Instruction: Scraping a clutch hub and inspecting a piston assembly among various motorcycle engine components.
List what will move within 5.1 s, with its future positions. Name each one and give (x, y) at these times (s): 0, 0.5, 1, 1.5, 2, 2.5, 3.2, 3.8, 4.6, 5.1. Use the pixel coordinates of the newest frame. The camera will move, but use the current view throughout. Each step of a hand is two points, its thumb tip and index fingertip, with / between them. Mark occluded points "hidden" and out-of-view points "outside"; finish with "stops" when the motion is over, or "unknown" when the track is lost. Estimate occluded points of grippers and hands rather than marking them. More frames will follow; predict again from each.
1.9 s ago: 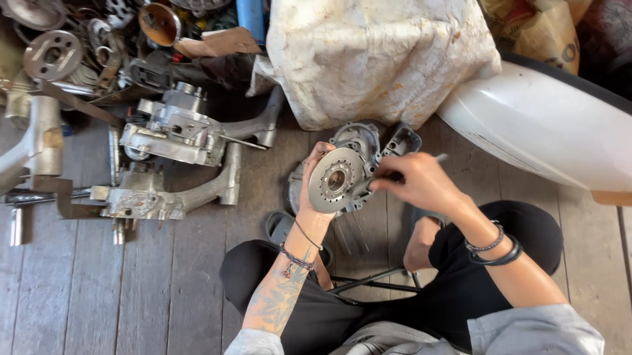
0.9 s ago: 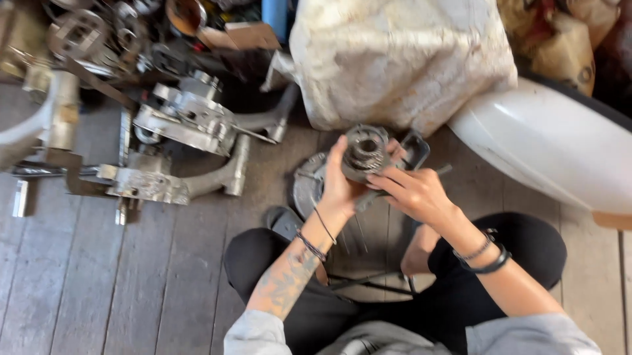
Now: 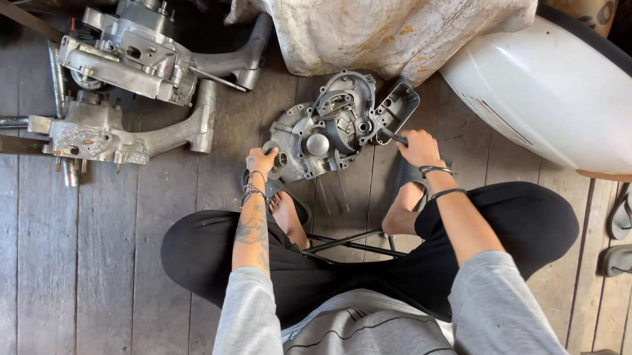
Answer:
round metal clutch hub with gear: (274, 156) (273, 147) (275, 147) (283, 143) (288, 148) (280, 151) (283, 153) (319, 153) stops
silver piston: (317, 145) (317, 145) (317, 145) (317, 145) (352, 147) (321, 154) (321, 151) (373, 136) (366, 158) (338, 168)
thin gray metal scraper: (410, 144) (415, 136) (398, 140) (319, 154) (371, 147) (349, 163) (350, 161) (395, 136) hidden hidden
left hand: (274, 147)/(268, 158) (263, 144)/(264, 150) (258, 141)/(266, 155) (273, 131)/(276, 136) (286, 130)/(274, 143) (272, 132)/(265, 151) (272, 135)/(267, 151) (324, 164)/(321, 136) (322, 153)/(327, 143) (326, 149)/(329, 143)
right hand: (400, 144)/(403, 144) (407, 134)/(406, 142) (388, 135)/(398, 139) (322, 166)/(313, 142) (352, 152)/(371, 141) (320, 167)/(322, 142) (319, 165)/(325, 139) (373, 141)/(393, 137) (370, 147)/(370, 150) (339, 163)/(346, 157)

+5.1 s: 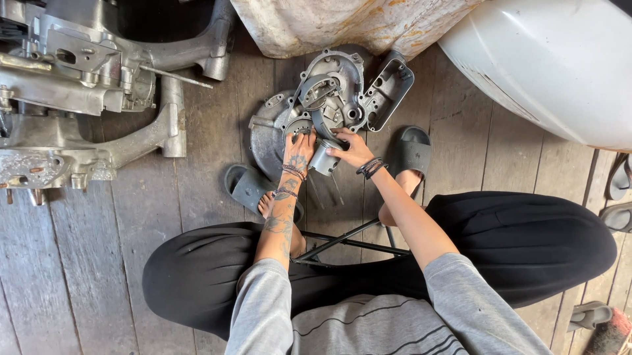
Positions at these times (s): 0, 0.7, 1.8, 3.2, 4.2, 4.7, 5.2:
silver piston: (326, 158) (360, 126) (359, 129) (354, 125) (347, 125) (368, 201) (357, 177)
thin gray metal scraper: hidden (371, 149) (370, 153) (371, 153) (396, 101) (499, 169) (469, 146)
dark curved piece of sandpaper: (324, 128) hidden hidden hidden (419, 226) hidden hidden
left hand: (311, 135)/(313, 128) (315, 156)/(312, 128) (317, 155)/(315, 133) (276, 128)/(276, 120) (350, 114)/(334, 102) (354, 189)/(401, 155) (356, 176)/(375, 137)
right hand: (326, 152)/(333, 143) (374, 109)/(367, 124) (373, 112)/(365, 126) (369, 113)/(365, 123) (363, 122)/(364, 93) (454, 180)/(439, 163) (384, 228)/(407, 169)

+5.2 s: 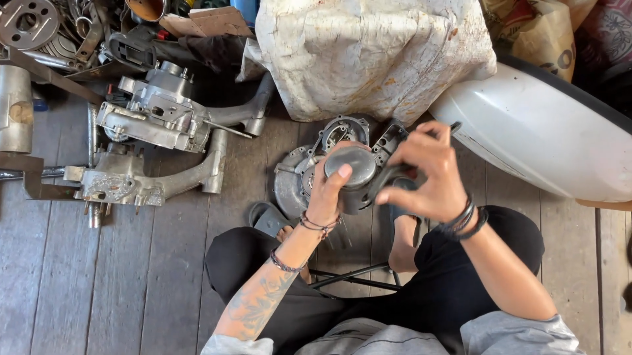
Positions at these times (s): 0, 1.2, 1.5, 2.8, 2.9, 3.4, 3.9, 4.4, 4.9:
silver piston: (353, 176) (347, 171) (346, 174) (351, 169) (350, 169) (354, 174) (368, 179) (368, 193) (373, 205)
thin gray metal scraper: (425, 150) (448, 137) (442, 149) (437, 164) (422, 172) (418, 174) (456, 136) (449, 148) (445, 164)
dark curved piece of sandpaper: (383, 180) (385, 167) (383, 181) (407, 163) (388, 175) (386, 174) (420, 166) (393, 205) (392, 225)
left hand: (349, 168)/(366, 150) (358, 183)/(342, 144) (353, 188)/(341, 147) (362, 173)/(357, 141) (357, 170)/(356, 143) (357, 171)/(363, 150) (365, 168)/(378, 161) (361, 200)/(377, 176) (373, 217)/(388, 191)
right hand: (369, 207)/(388, 171) (372, 194)/(398, 160) (368, 202)/(395, 172) (397, 159)/(404, 156) (384, 175)/(393, 172) (384, 176)/(393, 171) (405, 167)/(417, 161) (380, 210)/(404, 192) (388, 222)/(405, 211)

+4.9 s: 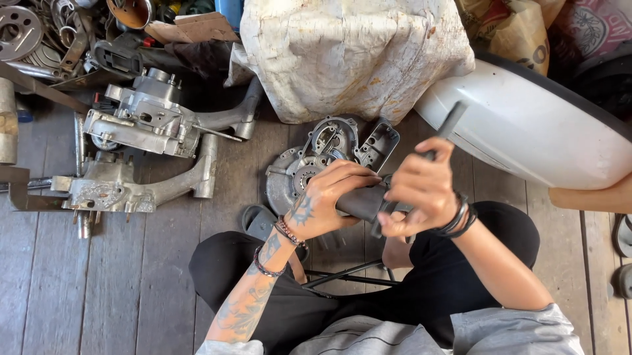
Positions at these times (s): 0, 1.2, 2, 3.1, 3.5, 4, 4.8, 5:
silver piston: (361, 199) (341, 165) (349, 183) (335, 182) (332, 171) (333, 177) stops
thin gray metal scraper: (428, 155) (407, 141) (410, 177) (407, 147) (403, 155) (405, 153) (413, 148) (420, 140)
dark curved piece of sandpaper: (381, 217) (379, 147) (374, 189) (372, 166) (355, 186) (359, 192) (366, 186) (373, 169)
left hand: (362, 211)/(376, 184) (359, 188)/(344, 146) (367, 211)/(357, 164) (329, 193)/(355, 154) (342, 191)/(333, 140) (336, 204)/(334, 147) (340, 204)/(341, 149) (336, 200)/(339, 146)
right hand: (377, 214)/(392, 202) (379, 149)/(388, 148) (363, 200)/(381, 187) (372, 172)/(379, 152) (358, 197)/(371, 165) (355, 209)/(369, 177) (363, 200)/(377, 169) (374, 186)/(387, 157)

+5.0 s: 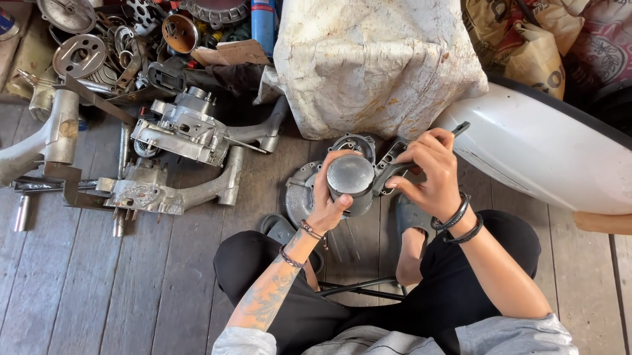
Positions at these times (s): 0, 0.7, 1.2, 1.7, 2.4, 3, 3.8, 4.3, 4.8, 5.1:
thin gray metal scraper: (430, 150) (417, 163) (433, 149) (408, 164) (420, 154) (421, 154) (420, 153) (408, 166) (422, 155) (424, 155)
dark curved piece of sandpaper: (386, 176) (373, 202) (399, 157) (381, 186) (383, 174) (390, 169) (378, 175) (364, 195) (378, 180) (376, 186)
left hand: (351, 200)/(356, 155) (355, 205)/(358, 156) (311, 172)/(362, 166) (330, 178)/(366, 163) (345, 190)/(357, 157) (331, 178)/(369, 161) (344, 179)/(348, 148) (339, 180)/(345, 146) (338, 171)/(342, 168) (348, 168)/(349, 163)
right hand: (386, 190)/(400, 166) (366, 218)/(383, 190) (393, 152)/(402, 152) (378, 196)/(385, 179) (379, 183)/(393, 164) (389, 172)/(397, 160) (371, 187)/(389, 165) (357, 209)/(375, 184) (375, 190)/(391, 169) (369, 198)/(389, 176)

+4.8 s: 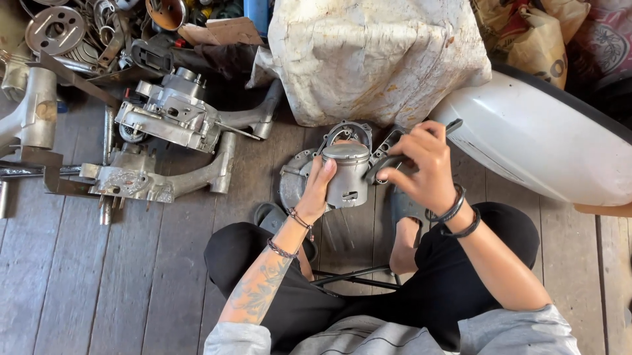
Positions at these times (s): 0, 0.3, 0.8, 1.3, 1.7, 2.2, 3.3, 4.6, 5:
silver piston: (346, 175) (347, 175) (349, 179) (339, 182) (346, 174) (346, 177) (347, 180) (334, 163) (340, 154)
thin gray metal scraper: (425, 145) (426, 145) (420, 150) (399, 158) (404, 155) (407, 156) (418, 147) (404, 155) (405, 153)
dark curved piece of sandpaper: (378, 170) (376, 176) (371, 191) (354, 206) (361, 193) (362, 191) (375, 180) (366, 179) (365, 179)
left hand: (336, 159)/(340, 157) (347, 156)/(347, 151) (357, 159)/(349, 155) (349, 164)/(337, 157) (346, 152)/(340, 151) (350, 156)/(344, 152) (357, 162)/(350, 152) (337, 157)/(340, 134) (331, 152)/(333, 122)
right hand: (375, 180)/(392, 159) (369, 189)/(389, 166) (365, 204)/(382, 178) (346, 220)/(364, 193) (352, 207)/(369, 182) (355, 206)/(371, 180) (369, 195)/(385, 167) (358, 190)/(375, 168) (359, 190)/(377, 171)

